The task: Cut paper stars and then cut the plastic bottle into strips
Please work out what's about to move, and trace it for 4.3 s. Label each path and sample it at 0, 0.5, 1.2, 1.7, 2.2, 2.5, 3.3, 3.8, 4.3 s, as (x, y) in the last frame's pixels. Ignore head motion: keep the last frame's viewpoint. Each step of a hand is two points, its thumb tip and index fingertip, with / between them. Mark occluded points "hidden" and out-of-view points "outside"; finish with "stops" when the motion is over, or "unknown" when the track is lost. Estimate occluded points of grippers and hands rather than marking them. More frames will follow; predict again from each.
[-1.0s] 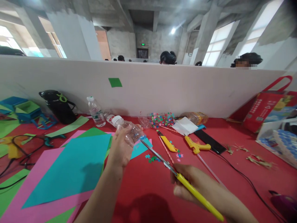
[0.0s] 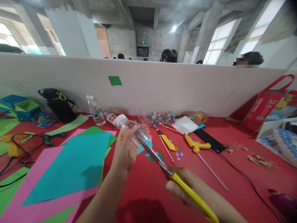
clear cut bottle top with white cap: (134, 130) (131, 129) (131, 129) (132, 130) (127, 128) (135, 131) (139, 131) (141, 133) (142, 133)
left hand: (137, 125)/(136, 123) (137, 125)/(134, 123) (137, 125)/(134, 123) (137, 125)/(135, 123) (134, 125)/(131, 122) (141, 129)/(137, 124) (145, 132)/(142, 125) (148, 134)/(145, 128) (148, 134)/(143, 126)
right hand: (166, 184)/(176, 194) (165, 183)/(176, 193) (166, 193)/(172, 193) (166, 186)/(175, 192) (163, 185)/(175, 194) (165, 185)/(174, 193) (166, 183)/(177, 193) (169, 182)/(178, 191) (171, 182)/(179, 194)

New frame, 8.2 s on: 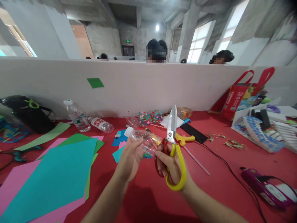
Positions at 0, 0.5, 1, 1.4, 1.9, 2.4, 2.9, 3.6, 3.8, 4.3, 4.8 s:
clear cut bottle top with white cap: (142, 141) (141, 142) (109, 132) (116, 135) (118, 135) (116, 134) (115, 134) (112, 133) (117, 134) (117, 134) (122, 136)
scissors with yellow and red handles: (172, 144) (168, 149) (158, 163) (153, 170) (154, 171) stops
left hand: (144, 137)/(143, 127) (147, 137)/(143, 133) (113, 127)/(113, 125) (119, 129)/(118, 128) (121, 129)/(120, 127) (119, 129)/(118, 128) (119, 129)/(119, 126) (116, 129)/(115, 126) (121, 132)/(120, 127) (119, 130)/(120, 128) (125, 132)/(126, 130)
right hand: (156, 150)/(157, 156) (152, 153)/(155, 159) (153, 184)/(157, 176) (147, 183)/(159, 183) (147, 182)/(159, 183) (147, 185)/(159, 184) (146, 181)/(159, 184) (145, 184)/(160, 186) (145, 183)/(157, 188) (144, 184)/(159, 188) (146, 181)/(160, 186)

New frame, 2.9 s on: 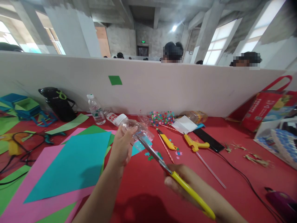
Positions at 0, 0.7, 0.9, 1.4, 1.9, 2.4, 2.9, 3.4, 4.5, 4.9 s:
clear cut bottle top with white cap: (134, 129) (131, 128) (136, 129) (135, 129) (141, 132) (144, 134) (144, 135) (144, 134) (142, 133) (141, 131)
scissors with yellow and red handles: (170, 172) (169, 174) (169, 174) (169, 174) (170, 173) (171, 171) (171, 172) (172, 172) (172, 168) (177, 155)
left hand: (138, 125)/(137, 122) (135, 125)/(134, 122) (139, 128)/(138, 123) (138, 126)/(138, 124) (144, 128)/(144, 127) (150, 131)/(146, 130) (148, 131)/(145, 129) (147, 133)/(145, 129) (149, 133)/(147, 128) (145, 133)/(142, 123)
right hand: (162, 180)/(173, 185) (160, 183)/(174, 188) (161, 182)/(171, 190) (159, 183)/(173, 189) (161, 180)/(173, 188) (163, 176)/(174, 186) (164, 179)/(174, 188) (163, 175)/(176, 186) (163, 175)/(177, 184) (169, 158)/(176, 170)

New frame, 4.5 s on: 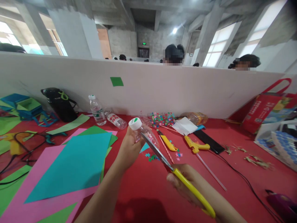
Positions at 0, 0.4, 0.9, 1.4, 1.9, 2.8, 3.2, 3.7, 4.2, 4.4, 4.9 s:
clear cut bottle top with white cap: (143, 134) (142, 132) (156, 137) (152, 137) (155, 136) (131, 129) (132, 129) (132, 129) (133, 129) (134, 129) (139, 131)
scissors with yellow and red handles: (173, 169) (178, 156) (187, 148) (185, 149) (182, 151) (167, 168) (168, 169) (168, 171) stops
left hand: (150, 134)/(148, 129) (146, 134)/(143, 124) (162, 142)/(154, 123) (158, 138)/(151, 125) (163, 132)/(154, 126) (136, 124)/(133, 121) (137, 124)/(134, 120) (137, 124)/(133, 121) (138, 127)/(135, 122) (140, 127)/(136, 123) (143, 129)/(142, 126)
right hand: (164, 176)/(178, 185) (170, 159)/(177, 171) (172, 152)/(176, 167) (167, 149)/(173, 160) (166, 149)/(169, 158) (164, 180)/(171, 183) (164, 177)/(173, 183) (161, 176)/(174, 185) (160, 180)/(168, 186) (160, 180)/(170, 187) (162, 178)/(171, 186)

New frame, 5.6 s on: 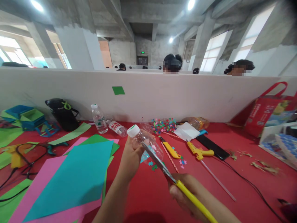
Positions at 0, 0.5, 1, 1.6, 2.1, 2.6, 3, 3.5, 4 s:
clear cut bottle top with white cap: (145, 141) (145, 142) (144, 141) (143, 140) (142, 139) (158, 145) (160, 146) (161, 146) (158, 146)
scissors with yellow and red handles: (174, 181) (174, 181) (174, 180) (176, 179) (174, 176) (189, 155) (186, 156) (192, 155) (177, 166)
left hand: (151, 138)/(147, 135) (152, 140)/(147, 135) (150, 140)/(148, 136) (147, 144)/(147, 136) (145, 142)/(145, 135) (166, 149)/(160, 139) (170, 151)/(162, 137) (173, 154)/(161, 135) (167, 151)/(161, 136)
right hand: (170, 186)/(179, 194) (171, 187)/(179, 197) (167, 187)/(180, 198) (171, 184)/(179, 197) (164, 185)/(177, 196) (173, 158)/(180, 167) (177, 164)/(177, 165) (180, 162)/(181, 168) (172, 172)/(178, 175)

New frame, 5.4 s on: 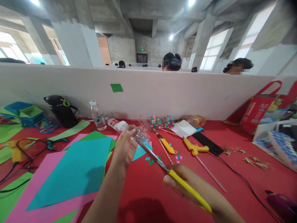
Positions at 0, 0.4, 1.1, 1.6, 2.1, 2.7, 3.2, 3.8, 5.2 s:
clear cut bottle top with white cap: (133, 134) (133, 134) (132, 134) (135, 135) (134, 135) (137, 136) (141, 139) (140, 138) (134, 133)
scissors with yellow and red handles: (168, 170) (168, 171) (168, 173) (166, 174) (167, 175) (169, 176) (170, 175) (170, 176) (176, 162)
left hand: (137, 129)/(134, 127) (137, 128)/(134, 126) (134, 129)/(131, 124) (137, 131)/(135, 128) (137, 130)/(134, 127) (141, 133)/(140, 129) (146, 135)/(144, 132) (146, 135)/(143, 132) (139, 134)/(138, 128)
right hand: (162, 177)/(175, 185) (162, 177)/(174, 184) (163, 179)/(175, 189) (161, 180)/(173, 189) (158, 183)/(172, 188) (158, 182)/(173, 190) (162, 179)/(174, 188) (163, 180)/(174, 188) (167, 164)/(173, 176)

